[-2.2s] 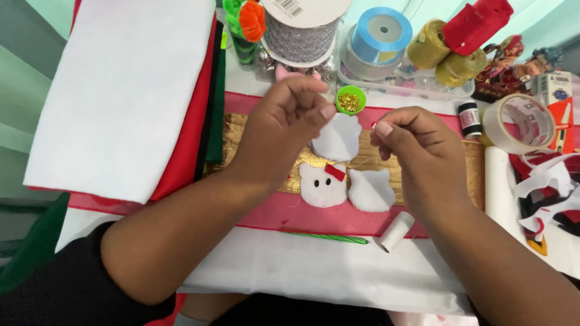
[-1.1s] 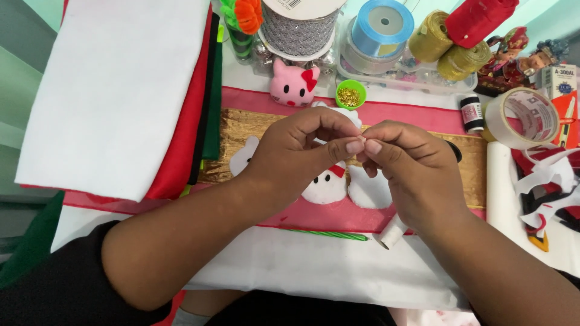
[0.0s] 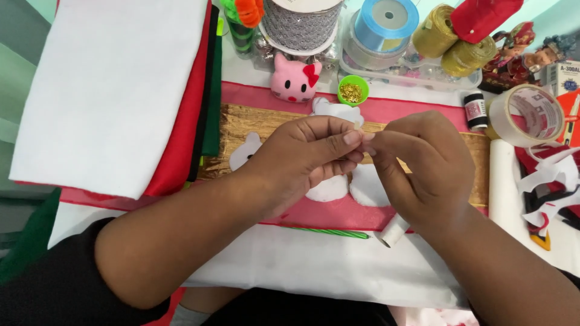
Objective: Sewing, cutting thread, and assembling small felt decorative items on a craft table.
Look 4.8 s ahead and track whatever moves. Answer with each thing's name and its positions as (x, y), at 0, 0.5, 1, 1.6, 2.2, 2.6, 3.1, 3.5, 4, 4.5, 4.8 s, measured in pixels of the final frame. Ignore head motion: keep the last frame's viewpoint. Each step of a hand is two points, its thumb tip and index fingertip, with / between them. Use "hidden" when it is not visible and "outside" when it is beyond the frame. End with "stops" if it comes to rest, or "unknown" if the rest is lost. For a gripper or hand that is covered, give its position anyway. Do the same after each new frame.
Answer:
tiny red felt oval: hidden hidden (372, 144) (364, 151) (358, 147) (362, 147) (364, 150) (362, 147) (365, 153) (363, 152) (354, 142)
thin beige strip of tape: (366, 136) (360, 129) (370, 139) (361, 146) (355, 142) (360, 143) (364, 145) (360, 144) (363, 150) (361, 148) (353, 138)
left hand: (357, 134)/(364, 139) (357, 136)/(366, 137) (363, 146)/(363, 118) (358, 155)/(366, 116) (352, 145)/(355, 108) (355, 153)/(362, 115) (359, 154)/(365, 118) (357, 153)/(362, 117) (355, 158)/(370, 124) (353, 157)/(367, 125) (349, 146)/(360, 117)
right hand: (378, 141)/(371, 141) (378, 142)/(369, 141) (376, 142)/(380, 141) (372, 147)/(373, 150) (383, 149)/(385, 147) (363, 146)/(372, 144) (374, 145)/(372, 146) (367, 149)/(372, 144) (373, 147)/(376, 148) (377, 149)/(377, 151) (397, 134)/(395, 139)

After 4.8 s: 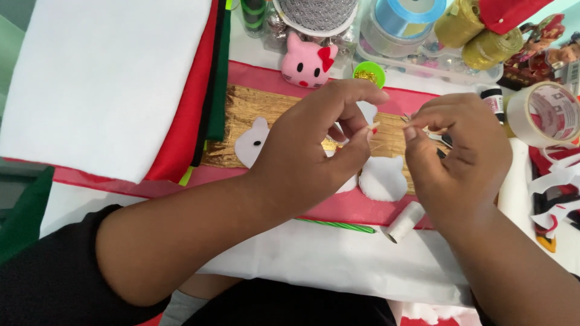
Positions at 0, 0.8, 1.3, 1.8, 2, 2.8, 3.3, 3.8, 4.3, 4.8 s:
small black-handled scissors: (440, 141) (440, 141) (440, 141) (440, 141) (440, 141) (414, 139) (398, 141) (402, 138) (403, 141) (414, 139)
tiny red felt oval: (374, 130) (378, 140) (368, 129) (369, 134) (370, 135) (346, 106) (355, 109) (356, 112) (356, 113) (363, 117)
thin beige strip of tape: (374, 126) (376, 136) (367, 126) (368, 130) (371, 129) (341, 102) (350, 102) (351, 104) (351, 106) (358, 110)
left hand: (369, 135)/(384, 103) (376, 144)/(388, 111) (361, 135)/(378, 101) (362, 138)/(377, 108) (363, 135)/(377, 104) (334, 106)/(336, 70) (348, 107)/(346, 69) (348, 110)/(348, 73) (350, 111)/(351, 76) (355, 116)/(355, 78)
right hand: (417, 125)/(414, 130) (389, 137)/(391, 140) (437, 110)/(448, 126) (471, 107)/(451, 110) (459, 150)/(459, 141) (415, 149)/(399, 122) (410, 159)/(389, 127) (424, 158)/(396, 125) (425, 158)/(396, 127) (430, 152)/(400, 122)

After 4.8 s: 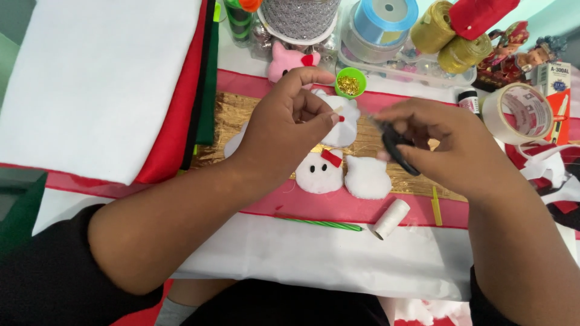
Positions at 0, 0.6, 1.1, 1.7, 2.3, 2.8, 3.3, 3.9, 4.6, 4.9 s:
small black-handled scissors: (391, 139) (370, 140) (397, 126) (405, 121) (402, 156) (394, 157) stops
tiny red felt oval: (342, 119) (336, 153) (331, 179) stops
thin beige strip of tape: (337, 112) (350, 160) (361, 155) (362, 147) (344, 135) (341, 137) stops
left hand: (334, 117)/(333, 82) (344, 167)/(360, 103) (361, 168)/(367, 115) (360, 148)/(360, 152) (332, 135)/(333, 147) (327, 139)/(325, 155) (338, 138)/(331, 153) (329, 140)/(314, 157) (337, 141)/(322, 157) (338, 140)/(320, 156)
right hand: (408, 150)/(379, 123) (353, 168)/(358, 130) (370, 158)/(388, 119) (368, 150)/(397, 112) (411, 175)/(384, 143) (393, 185)/(378, 147) (398, 180)/(378, 147) (395, 184)/(376, 149) (402, 177)/(377, 149) (400, 176)/(377, 148)

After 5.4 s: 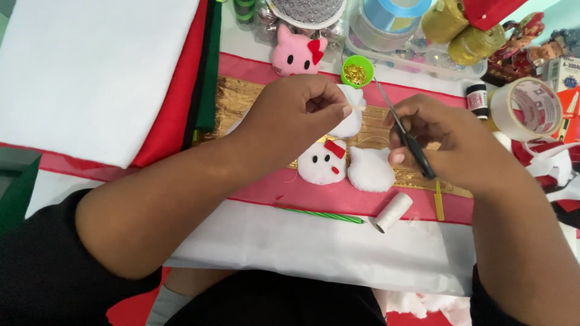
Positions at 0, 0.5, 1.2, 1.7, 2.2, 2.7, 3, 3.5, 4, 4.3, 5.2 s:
small black-handled scissors: (405, 136) (382, 140) (421, 113) (377, 152) (365, 159) (417, 122) (427, 116) (422, 114) (429, 109) (395, 130) (373, 143)
thin beige strip of tape: (357, 108) (359, 91) (363, 140) (356, 167) (349, 178) (370, 144) (371, 136) (372, 132) (371, 128) (352, 98) (345, 109)
left hand: (342, 110)/(334, 124) (350, 98)/(352, 103) (347, 138)/(350, 145) (347, 169)/(349, 176) (338, 173)/(338, 183) (367, 164)/(360, 161) (374, 153)/(369, 153) (369, 141)/(368, 149) (360, 134)/(359, 141) (338, 106)/(332, 115) (336, 114)/(318, 121)
right hand: (393, 160)/(392, 127) (365, 164)/(371, 133) (387, 135)/(426, 113) (364, 172)/(368, 144) (356, 180)/(357, 150) (386, 142)/(403, 114) (382, 131)/(416, 111) (379, 127)/(413, 104) (383, 126)/(416, 102) (365, 148)/(381, 116) (357, 169)/(363, 136)

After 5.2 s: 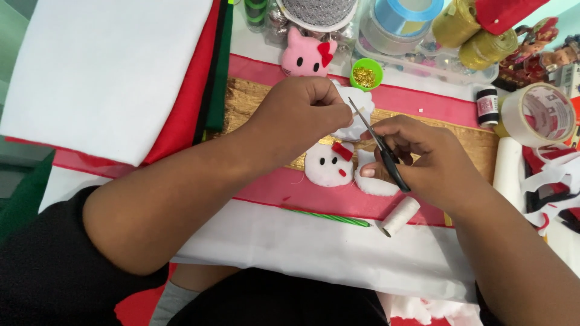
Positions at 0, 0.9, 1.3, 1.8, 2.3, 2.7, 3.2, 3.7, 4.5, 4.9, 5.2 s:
small black-handled scissors: (382, 148) (434, 122) (445, 124) (436, 116) stops
tiny red felt oval: (342, 172) (342, 172) (342, 172) (342, 172) (342, 172) (340, 173) (384, 145) hidden hidden hidden (372, 146)
thin beige strip of tape: (354, 112) (356, 111) (358, 125) (361, 138) (356, 126) (356, 126) (357, 142) (361, 156) (370, 149) (367, 151) (366, 145)
left hand: (346, 117)/(327, 124) (345, 116)/(333, 124) (340, 128)/(343, 138) (345, 138)/(344, 148) (339, 131)/(340, 139) (340, 131)/(343, 138) (343, 138)/(342, 150) (347, 161)/(345, 166) (362, 147)/(360, 158) (358, 149)/(361, 158) (355, 143)/(353, 154)
right hand: (365, 173)/(371, 139) (407, 143)/(433, 94) (448, 144)/(452, 130) (475, 113)/(459, 114) (352, 160)/(349, 150) (344, 175)/(342, 163) (387, 143)/(388, 148) (367, 163)/(363, 156) (377, 148)/(380, 151) (375, 152)/(376, 155) (378, 142)/(365, 142)

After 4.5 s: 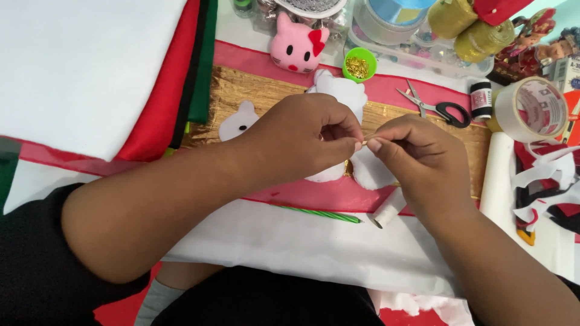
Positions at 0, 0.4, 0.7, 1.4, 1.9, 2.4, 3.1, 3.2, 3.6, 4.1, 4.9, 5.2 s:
tiny red felt oval: hidden hidden (367, 140) (361, 159) (354, 174) (352, 176) (352, 176) (352, 176) (352, 175) (353, 175) (371, 151) (368, 149)
thin beige strip of tape: (364, 143) (361, 145) (360, 139) (353, 158) hidden hidden hidden hidden hidden hidden (367, 146) (364, 145)
left hand: (355, 141)/(354, 153) (351, 143)/(355, 153) (349, 137)/(346, 149) (342, 158)/(330, 166) (345, 169)/(328, 175) (343, 171)/(333, 180) (342, 172)/(335, 181) (341, 170)/(336, 182) (341, 171)/(337, 181) (339, 169)/(338, 182) (355, 148)/(358, 160) (356, 145)/(358, 159)
right hand: (371, 143)/(374, 145) (369, 146)/(370, 150) (372, 136)/(359, 136) (371, 158)/(382, 126) (365, 174)/(372, 135) (362, 176)/(367, 137) (360, 174)/(365, 138) (361, 175)/(363, 138) (363, 171)/(367, 138) (362, 171)/(364, 139) (386, 148)/(374, 145) (375, 149)/(374, 151)

